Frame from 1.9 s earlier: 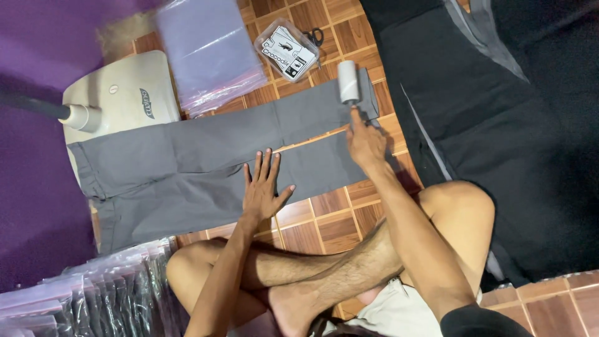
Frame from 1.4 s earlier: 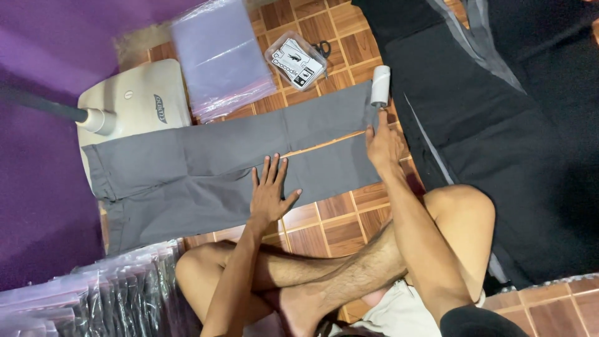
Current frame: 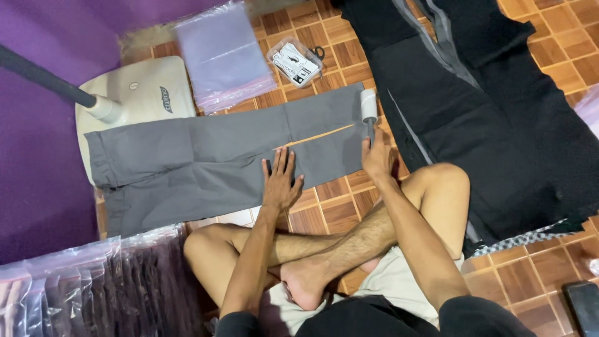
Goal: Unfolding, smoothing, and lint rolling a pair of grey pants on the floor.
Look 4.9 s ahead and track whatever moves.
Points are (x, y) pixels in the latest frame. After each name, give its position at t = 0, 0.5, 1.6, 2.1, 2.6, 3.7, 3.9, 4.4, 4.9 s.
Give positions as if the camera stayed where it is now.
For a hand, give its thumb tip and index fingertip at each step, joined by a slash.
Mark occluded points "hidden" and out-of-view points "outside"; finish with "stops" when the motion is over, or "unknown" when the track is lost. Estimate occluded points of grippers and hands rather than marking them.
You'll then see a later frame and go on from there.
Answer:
white lint roller with grey handle: (369, 110) (338, 133) (356, 142) (318, 169) (389, 155) (333, 47) (338, 52) (332, 47) (332, 47)
grey pants: (229, 161) (229, 161) (229, 161) (229, 161) (229, 161) (229, 161) (229, 161) (239, 160) (263, 149)
left hand: (302, 177)/(293, 153) (308, 182)/(296, 154) (299, 181)/(284, 154) (294, 177)/(284, 153) (297, 176)/(283, 156) (313, 179)/(303, 155) (315, 180)/(306, 155) (315, 181)/(307, 158) (334, 176)/(328, 154)
right hand: (367, 140)/(372, 129) (335, 161)/(346, 162) (350, 172)/(363, 168) (329, 197)/(336, 194) (363, 177)/(376, 186) (330, 16)/(340, 22) (337, 32)/(345, 35) (362, 109)/(385, 107) (380, 81)/(400, 74)

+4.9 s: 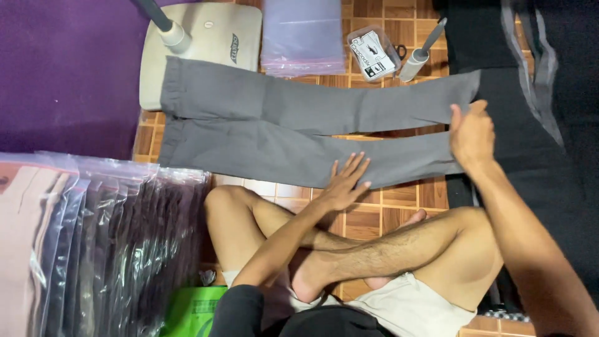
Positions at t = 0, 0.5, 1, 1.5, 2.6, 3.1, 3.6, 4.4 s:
grey pants: (309, 131) (344, 138) (349, 138) (338, 139) (333, 126) (327, 127) (321, 126) (333, 132)
left hand: (368, 184)/(370, 159) (327, 156)/(329, 146) (234, 176)/(233, 165) (302, 152)/(326, 139) (281, 123)/(287, 108) (290, 124)/(280, 114) (287, 120)/(288, 121) (294, 130)/(296, 128)
right hand: (455, 107)/(478, 108) (447, 174)/(453, 157) (318, 213)/(328, 173) (328, 217)/(339, 178) (325, 216)/(335, 177) (352, 154)/(352, 140) (339, 116)/(334, 104) (309, 101)/(309, 91)

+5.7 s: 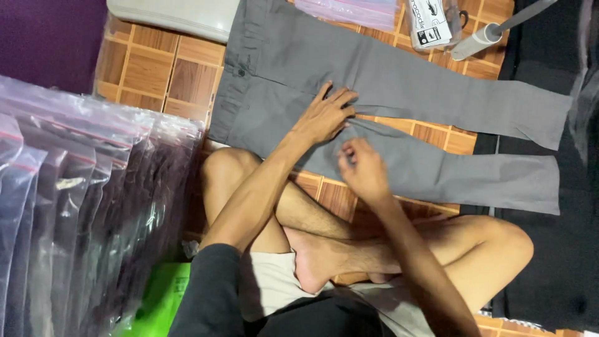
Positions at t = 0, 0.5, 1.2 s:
grey pants: (370, 112) (375, 118) (386, 113)
left hand: (346, 125)/(351, 115) (345, 127)/(361, 118) (326, 183)/(360, 122)
right hand: (341, 156)/(344, 151) (342, 202)/(344, 195) (427, 200)/(463, 149)

